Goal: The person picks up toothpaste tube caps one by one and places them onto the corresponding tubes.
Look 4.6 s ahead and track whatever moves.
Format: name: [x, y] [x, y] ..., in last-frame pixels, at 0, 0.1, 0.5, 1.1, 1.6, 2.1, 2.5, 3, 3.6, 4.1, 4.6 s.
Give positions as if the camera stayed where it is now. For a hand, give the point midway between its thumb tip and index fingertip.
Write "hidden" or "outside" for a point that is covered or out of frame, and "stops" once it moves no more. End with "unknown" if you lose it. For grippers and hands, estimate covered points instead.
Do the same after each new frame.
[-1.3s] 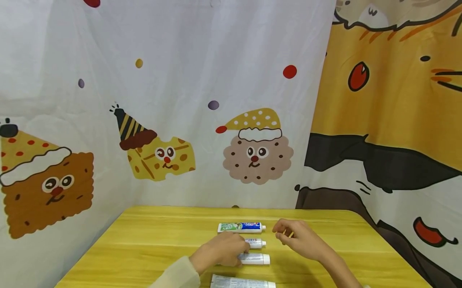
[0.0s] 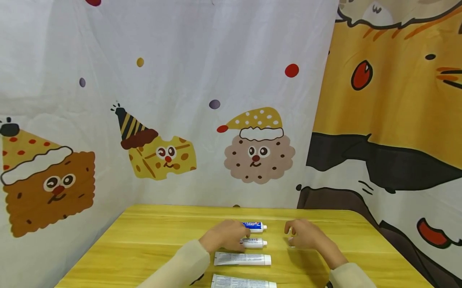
green and white toothpaste tube: [245, 243] [245, 243] [245, 242] [245, 233] [246, 235] [249, 236] [248, 234] [247, 234] [248, 234] [248, 235] [251, 236]
wide white toothpaste cap: [290, 242] [290, 242] [290, 241] [279, 225] [273, 219] [272, 221] [270, 223] [269, 224] [268, 226] [268, 228] [272, 230]
left hand: [249, 248] [248, 247] [247, 247] [247, 236] [248, 239] [250, 240] [249, 238] [249, 238] [249, 238] stops
right hand: [289, 240] [289, 243] [291, 243] [279, 226] [272, 221] [274, 222] [271, 225] [270, 226] [268, 226] [269, 226] [274, 227]

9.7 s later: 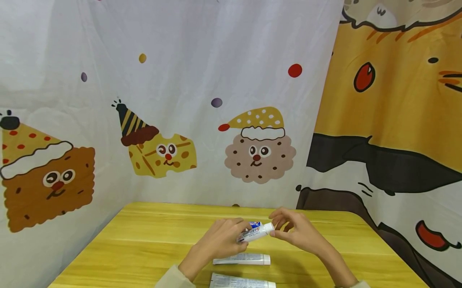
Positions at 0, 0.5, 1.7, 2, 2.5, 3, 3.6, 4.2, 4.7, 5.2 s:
wide white toothpaste cap: [270, 228] [270, 228] [270, 228] [270, 228] [270, 229] [272, 229] [270, 228] [269, 227] [262, 232] [264, 240]

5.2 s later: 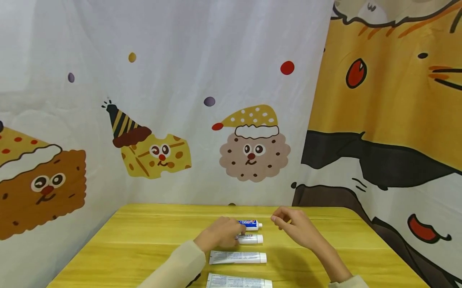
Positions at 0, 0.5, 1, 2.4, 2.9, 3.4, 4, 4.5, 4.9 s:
small white toothpaste cap: hidden [282, 227] [282, 227] [276, 209] [272, 213] [272, 216] stops
left hand: [243, 243] [244, 232] [242, 229] [245, 219] [245, 224] [248, 227] stops
right hand: [273, 220] [276, 217] [278, 222] [275, 211] [274, 213] [274, 216] stops

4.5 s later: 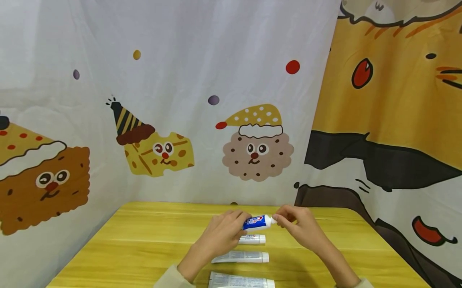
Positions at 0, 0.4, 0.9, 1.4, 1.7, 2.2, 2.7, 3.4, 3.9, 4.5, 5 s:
small white toothpaste cap: [274, 220] [274, 220] [275, 220] [274, 219] [274, 220] [274, 220] [273, 220] [274, 221] [273, 220] [267, 214] [262, 226]

